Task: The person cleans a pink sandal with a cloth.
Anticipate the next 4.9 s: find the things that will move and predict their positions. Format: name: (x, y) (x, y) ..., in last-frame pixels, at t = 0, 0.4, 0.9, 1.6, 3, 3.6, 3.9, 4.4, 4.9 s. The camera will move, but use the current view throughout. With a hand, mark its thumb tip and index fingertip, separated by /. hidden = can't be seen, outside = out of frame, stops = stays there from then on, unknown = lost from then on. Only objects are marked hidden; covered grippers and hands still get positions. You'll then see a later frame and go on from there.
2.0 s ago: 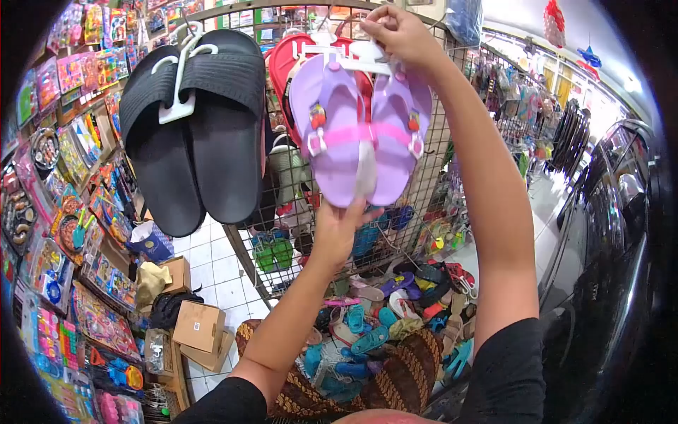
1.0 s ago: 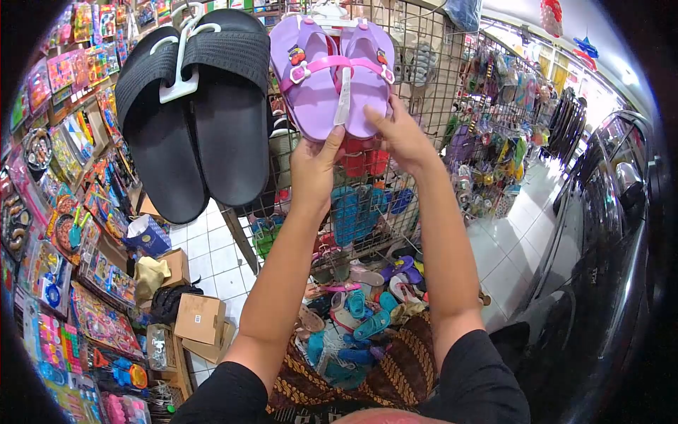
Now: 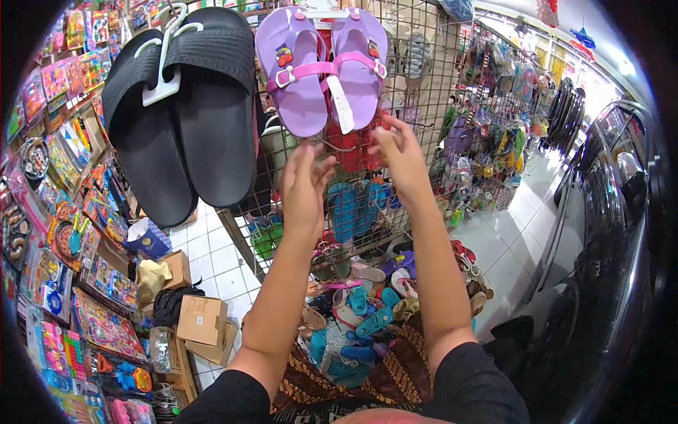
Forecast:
pale yellow cloth: (407, 308) (407, 308) (407, 308) (414, 302) (355, 335) (353, 333) (358, 320) (354, 310) (352, 313)
pink sandal with patterned strap: hidden hidden (415, 342) (415, 342) (415, 342) (417, 341) (397, 326) (371, 309) (372, 314)
left hand: (305, 149)/(310, 142) (360, 293)/(360, 288) (364, 332)/(358, 329) (355, 332)/(346, 334) (340, 354)/(333, 359) (339, 354)/(332, 356) (357, 326)/(356, 336) (357, 303)/(356, 304) (356, 304)/(354, 301)
right hand: (376, 131)/(382, 121) (397, 276)/(398, 275) (384, 340)/(387, 340) (408, 308)/(411, 309) (385, 341)/(394, 338) (403, 334)/(411, 335) (405, 318)/(404, 306) (381, 333)/(380, 317) (389, 333)/(383, 321)

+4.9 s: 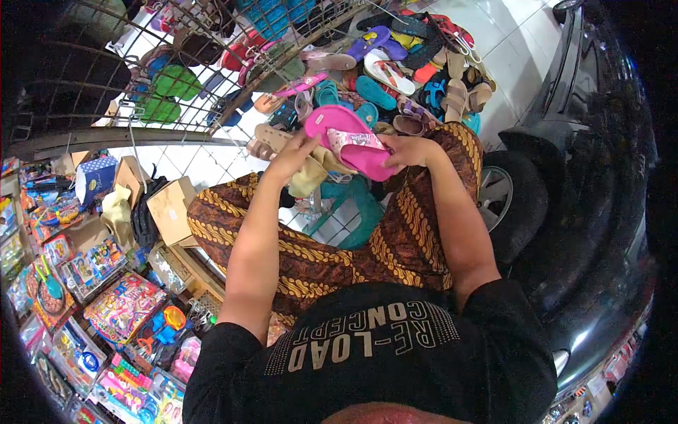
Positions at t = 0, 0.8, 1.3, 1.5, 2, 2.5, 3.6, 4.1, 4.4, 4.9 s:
pale yellow cloth: (312, 173) (315, 164) (312, 158) (331, 164) (337, 175) (425, 168) (367, 188) (337, 186) (391, 251) (375, 251)
pink sandal with patterned strap: (350, 142) (344, 138) (347, 135) (361, 128) (333, 104) (312, 161) (305, 188) (284, 178) (293, 179) (295, 179)
left hand: (320, 134)/(315, 125) (302, 128)/(309, 126) (295, 118)/(305, 116) (309, 121)/(325, 123) (283, 120)/(305, 117) (257, 130)/(288, 114) (271, 128)/(304, 124) (235, 134)/(276, 112) (239, 125)/(284, 108) (241, 123)/(290, 110)
right hand: (382, 167)/(369, 143) (378, 158)/(357, 141) (378, 125)/(360, 128) (347, 156)/(334, 140) (349, 175)/(347, 164) (452, 143)/(424, 130) (324, 191)/(320, 170) (324, 216)/(322, 188) (381, 187)/(347, 189) (362, 203)/(340, 196)

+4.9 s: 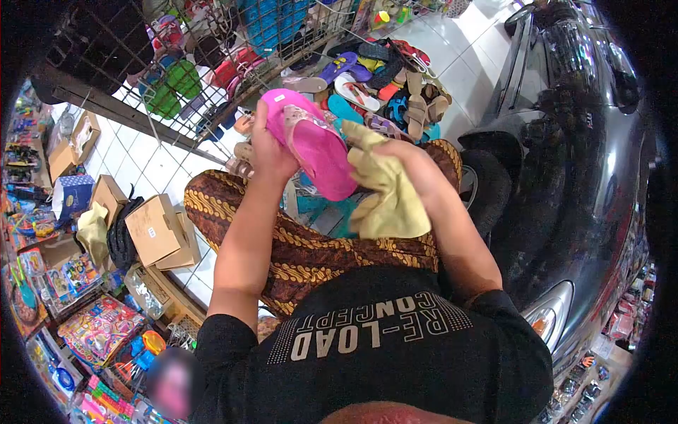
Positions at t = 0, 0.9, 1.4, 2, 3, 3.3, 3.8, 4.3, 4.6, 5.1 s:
pale yellow cloth: (386, 188) (384, 152) (368, 150) (346, 147) (387, 107) (379, 166) (399, 166) (386, 162) (379, 159) (372, 149)
pink sandal with patterned strap: (308, 143) (313, 138) (311, 138) (302, 139) (316, 155) (314, 154) (301, 155) (297, 163) (302, 166) (324, 137)
left hand: (260, 100)/(302, 93) (285, 113)/(288, 88) (290, 118)/(287, 91) (260, 105)/(279, 83) (279, 101)/(319, 101) (271, 98)/(321, 95) (252, 102)/(309, 87) (256, 105)/(300, 103) (275, 117)/(306, 115) (320, 140)/(317, 116)
right hand: (373, 143)/(351, 147) (334, 150)/(331, 138) (338, 163)/(329, 153) (352, 170)/(332, 141) (360, 137)/(339, 120) (370, 160)/(346, 153) (411, 115)/(391, 116) (400, 119)/(371, 115) (385, 125)/(366, 107) (373, 129)/(364, 110)

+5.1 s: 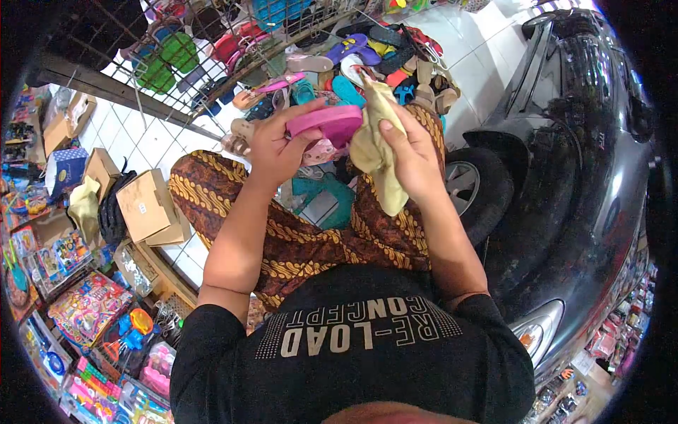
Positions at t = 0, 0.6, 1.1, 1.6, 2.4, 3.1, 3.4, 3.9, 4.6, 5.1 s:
pale yellow cloth: (377, 146) (368, 140) (362, 117) (355, 132) (360, 146) (372, 160) (372, 131) (397, 178) (428, 109) (366, 140)
pink sandal with patterned strap: (324, 127) (324, 122) (318, 124) (323, 119) (331, 131) (333, 133) (330, 132) (331, 125) (328, 125) (339, 144)
left hand: (320, 131)/(319, 104) (326, 133)/(328, 103) (322, 130)/(324, 102) (322, 126)/(324, 100) (334, 142)/(343, 109) (328, 137)/(335, 116) (326, 132)/(333, 113) (325, 133)/(336, 108) (330, 129)/(330, 106) (341, 150)/(345, 128)
right hand: (381, 124)/(372, 101) (368, 128)/(362, 104) (353, 144)/(348, 105) (337, 160)/(323, 129) (358, 164)/(346, 136) (378, 125)/(358, 112) (372, 131)/(367, 100) (438, 117)/(396, 94) (450, 103)/(452, 89) (374, 130)/(364, 107)

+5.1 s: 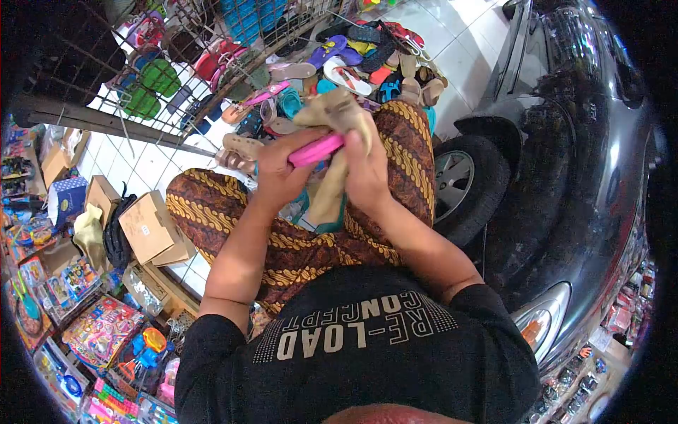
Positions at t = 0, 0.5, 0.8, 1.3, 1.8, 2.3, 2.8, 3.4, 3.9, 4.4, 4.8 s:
pale yellow cloth: (339, 143) (338, 153) (341, 133) (337, 159) (356, 165) (308, 144) (321, 122) (314, 141) (335, 146) (335, 137) (341, 156)
pink sandal with patterned strap: (316, 151) (320, 142) (310, 145) (309, 151) (285, 152) (284, 156) (302, 178) (283, 155) (298, 167) (297, 164) (288, 155)
left hand: (318, 156)/(319, 134) (325, 148)/(325, 126) (324, 145)/(320, 129) (305, 127)/(309, 122) (262, 105)/(282, 107) (258, 106)/(286, 107) (312, 137)/(313, 130) (259, 107)/(279, 107) (289, 117)/(300, 115) (298, 127)/(301, 120) (276, 111)/(285, 109)
right hand: (344, 133)/(334, 111) (353, 123)/(339, 108) (331, 148)/(329, 113) (337, 143)/(324, 113) (353, 149)/(341, 133) (324, 161)/(302, 137) (328, 138)/(312, 113) (323, 163)/(306, 132) (328, 141)/(326, 115) (324, 131)/(324, 110) (329, 144)/(328, 124)

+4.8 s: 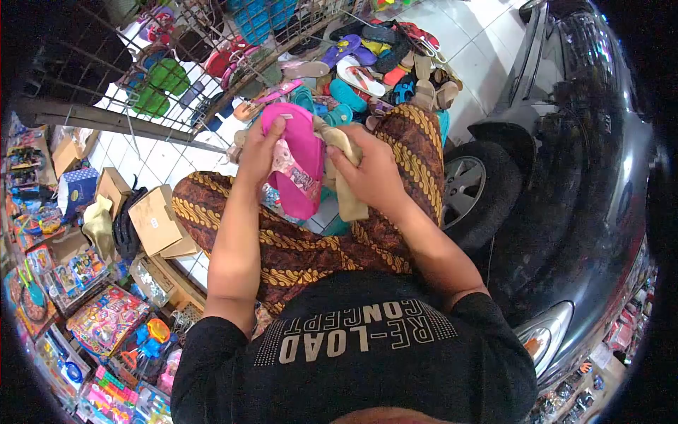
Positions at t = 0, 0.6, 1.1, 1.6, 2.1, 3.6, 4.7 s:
pale yellow cloth: (344, 164) (347, 150) (340, 161) (338, 141) (335, 195) (324, 200) (317, 131)
pink sandal with patterned strap: (292, 160) (295, 157) (278, 151) (306, 166) (288, 131) (291, 119) (274, 122)
left hand: (281, 116)/(291, 113) (286, 116)/(292, 113) (252, 99)/(270, 103) (292, 115)/(304, 115) (248, 101)/(281, 94) (265, 113)/(305, 102) (240, 111)/(281, 95)
right hand: (332, 151)/(332, 131) (344, 134)/(345, 116) (337, 149)/(329, 130) (334, 145)/(324, 117) (330, 149)/(319, 135) (307, 145)/(308, 144) (314, 153)/(296, 134)

